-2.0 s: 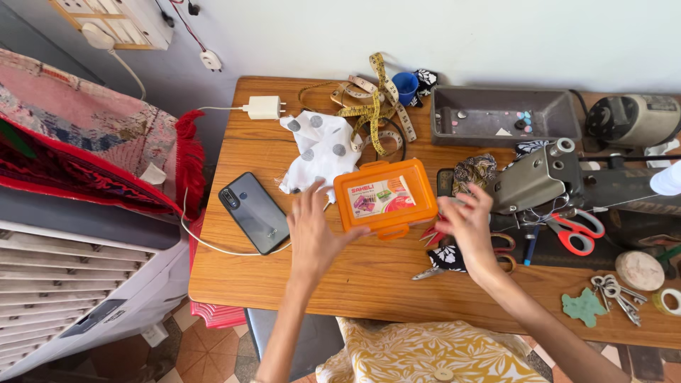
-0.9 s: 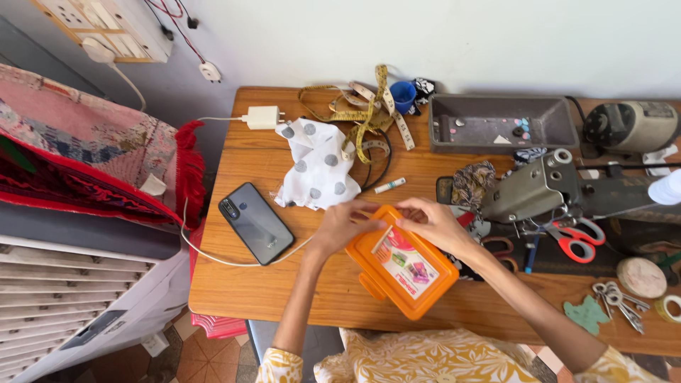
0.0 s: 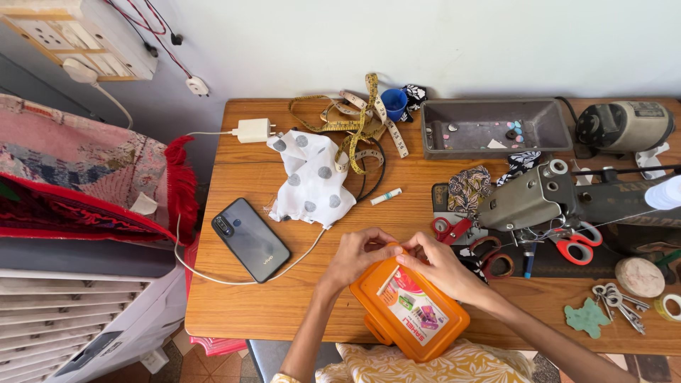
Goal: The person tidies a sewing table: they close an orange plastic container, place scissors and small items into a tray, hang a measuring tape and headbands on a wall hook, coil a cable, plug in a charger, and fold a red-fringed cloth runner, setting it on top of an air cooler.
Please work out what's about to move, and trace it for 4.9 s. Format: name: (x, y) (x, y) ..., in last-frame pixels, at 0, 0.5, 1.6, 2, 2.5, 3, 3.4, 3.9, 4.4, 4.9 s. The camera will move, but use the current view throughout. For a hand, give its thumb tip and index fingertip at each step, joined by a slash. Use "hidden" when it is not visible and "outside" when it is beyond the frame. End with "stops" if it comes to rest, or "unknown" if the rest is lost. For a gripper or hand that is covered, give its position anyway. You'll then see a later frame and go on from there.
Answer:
orange-lidded plastic container: (410, 302) (408, 295) (376, 271) (382, 277) (374, 222) (367, 215) (374, 228) (378, 224) (384, 210) (393, 215)
left hand: (396, 250)/(393, 244) (392, 239)/(391, 231) (371, 246)/(356, 227) (369, 277)/(369, 231) (360, 230)/(337, 202) (348, 229)/(358, 214) (345, 232)/(369, 222) (345, 232)/(368, 225) (324, 231)/(325, 205) (351, 243)/(326, 210)
right hand: (400, 259)/(407, 253) (398, 253)/(409, 244) (400, 237)/(404, 235) (397, 243)/(396, 232) (406, 219)/(418, 178) (400, 238)/(411, 187) (421, 222)/(427, 174) (418, 221)/(412, 195) (433, 213)/(414, 186) (444, 206)/(419, 185)

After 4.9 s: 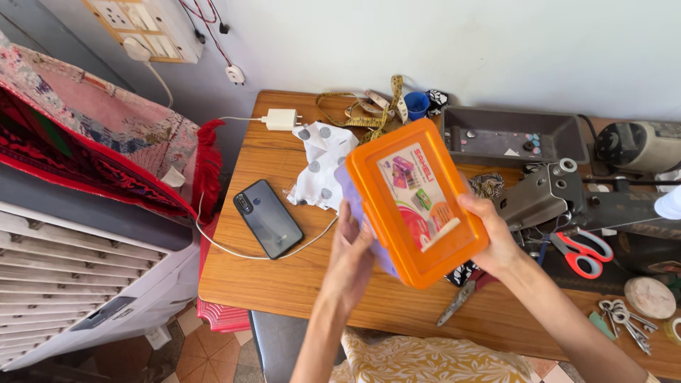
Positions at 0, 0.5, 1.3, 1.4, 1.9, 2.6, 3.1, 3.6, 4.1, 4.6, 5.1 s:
orange-lidded plastic container: (413, 203) (391, 239) (394, 247) (394, 247) (395, 248) (419, 225) (437, 175) (433, 174) (439, 135) (438, 110) (441, 100)
small blue cup: (416, 105) (416, 105) (416, 105) (416, 105) (416, 105) (416, 105) (426, 88) (415, 89) (387, 94) (385, 104) (385, 104)
yellow measuring tape: (378, 113) (378, 113) (378, 113) (378, 113) (378, 113) (378, 113) (378, 113) (369, 109) (343, 107) (354, 126) (354, 126)
small black-and-white floral fabric scrap: (436, 101) (436, 101) (436, 101) (436, 101) (436, 101) (436, 101) (436, 101) (433, 96) (403, 103) stops
left hand: (372, 223)/(348, 194) (384, 274)/(371, 189) (386, 255)/(374, 220) (385, 255)/(373, 221) (386, 250)/(375, 219) (360, 167)/(376, 170) (406, 109)/(421, 95) (419, 111)/(423, 104) (394, 125)/(396, 111) (414, 117)/(410, 98) (418, 133)/(411, 99)
right hand: (464, 198)/(440, 179) (407, 266)/(400, 219) (400, 257)/(404, 248) (402, 256)/(411, 251) (400, 252)/(404, 247) (442, 228)/(446, 202) (465, 179)/(459, 177) (461, 175)/(455, 175) (463, 136)/(455, 141) (474, 123)/(461, 132) (498, 125)/(524, 139)

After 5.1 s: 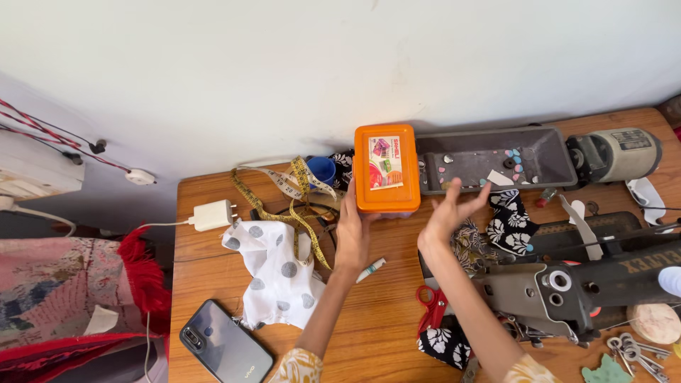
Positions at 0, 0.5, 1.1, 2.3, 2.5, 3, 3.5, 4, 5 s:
white polka-dot cloth: (277, 273) (277, 273) (278, 283) (314, 321) stops
small white and teal tube: (371, 269) (371, 269) (371, 269) (410, 268) (435, 237) (428, 163) (419, 169) hidden hidden
red thread snips: (432, 309) (432, 309) (432, 309) (432, 309) (432, 309) (432, 309) (432, 309) (432, 309) (445, 317)
left hand: (371, 213)/(353, 177) (359, 225)/(316, 202) (337, 298)/(293, 274) (409, 294)/(398, 266) (432, 249)/(427, 231) (448, 188)/(438, 165) (443, 185)/(439, 174) (452, 175)/(454, 170) (447, 332)/(437, 304)
right hand: (456, 184)/(486, 188) (434, 203)/(472, 176) (392, 285)/(377, 261) (434, 303)/(427, 280) (469, 271)/(458, 247) (447, 179)/(441, 158) (426, 179)/(424, 160) (456, 178)/(446, 165) outside

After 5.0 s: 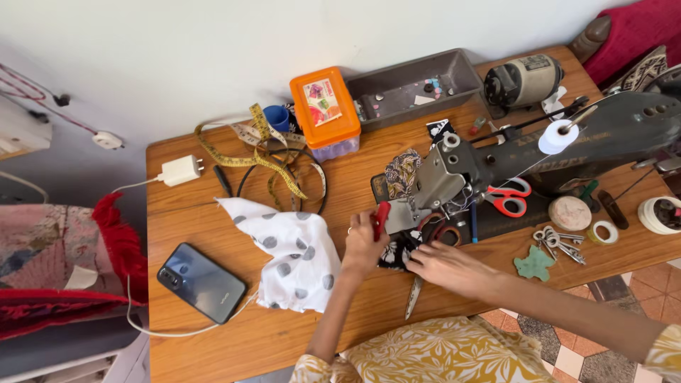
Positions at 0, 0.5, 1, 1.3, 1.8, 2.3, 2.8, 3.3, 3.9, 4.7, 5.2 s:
red thread snips: (380, 219) (354, 231) (357, 230) (359, 206) (369, 122) (356, 105) (367, 94) (399, 87) (400, 96) stops
dark red-handled scissors: (428, 261) (417, 255) (406, 231) (392, 217) (426, 56) (425, 79) (415, 98) (430, 88) stops
black-and-white floral fabric piece: (398, 251) (387, 246) stops
left hand: (384, 232)/(373, 210) (351, 228)/(356, 219) (351, 233)/(355, 225) (360, 197)/(368, 197) (365, 122)/(371, 105) (354, 106)/(353, 100) (362, 100)/(360, 89) (385, 84)/(386, 78) (378, 108)/(384, 88) (452, 40)/(454, 32) (541, 249)/(531, 233)
right hand: (430, 271)/(410, 262) (426, 263)/(409, 253) (409, 237)/(400, 224) (391, 213)/(378, 195) (421, 37)/(399, 19) (421, 79)/(407, 73) (412, 95)/(403, 94) (416, 79)/(400, 68) (413, 94)/(411, 89) (529, 65)/(519, 58) (537, 212)/(540, 207)

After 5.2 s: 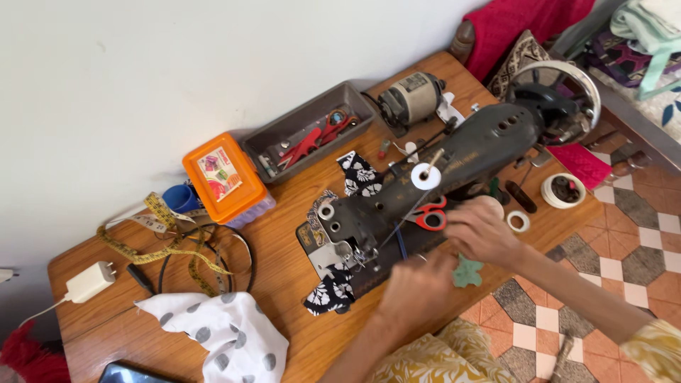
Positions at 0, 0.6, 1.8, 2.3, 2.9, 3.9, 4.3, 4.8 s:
large orange-and-grey scissors: (424, 216) (435, 210) (513, 230) (472, 178) (340, 97) (318, 118) (318, 120) (316, 115)
left hand: (458, 284)/(444, 272) (387, 274)/(393, 252) (464, 266)/(468, 248) (415, 229)/(432, 230) (258, 154)/(267, 153) (263, 160)/(263, 159) (264, 161)/(264, 159) (275, 154)/(275, 147)
right hand: (453, 234)/(453, 231) (410, 231)/(404, 212) (508, 254)/(488, 233) (498, 189)/(473, 152) (372, 81)/(363, 61) (339, 97)/(336, 82) (338, 103)/(332, 83) (351, 111)/(334, 85)

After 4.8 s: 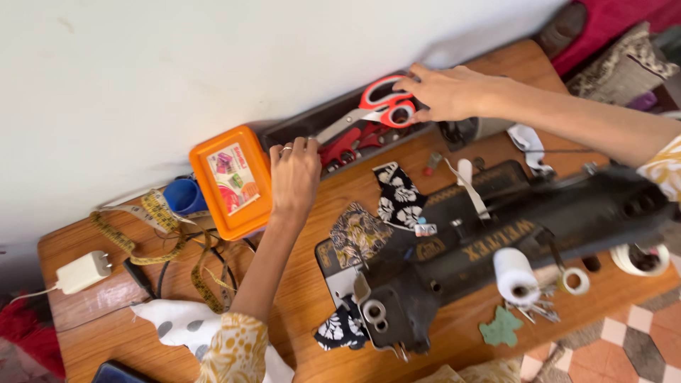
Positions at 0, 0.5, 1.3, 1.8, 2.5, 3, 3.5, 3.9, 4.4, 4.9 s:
large orange-and-grey scissors: (365, 113) (379, 114) stops
keys with green keychain: (516, 317) (516, 317) (516, 317) (516, 317) (532, 311) (675, 324) (654, 195) (429, 127) (319, 143) (309, 145)
left hand: (310, 159)/(311, 151) (358, 173)/(364, 161) outside outside/(550, 372) (528, 305)/(527, 284) outside/(670, 322) (677, 215)/(662, 201) (438, 118)/(433, 114) (300, 139)/(299, 131) (300, 149)/(292, 131)
right hand: (413, 122)/(398, 83) (488, 162)/(473, 123) (640, 299)/(638, 297) (572, 303)/(571, 292) (546, 316)/(554, 302) outside/(659, 294) (656, 191)/(620, 168) (435, 151)/(413, 125) (321, 153)/(331, 148) (317, 153)/(320, 144)

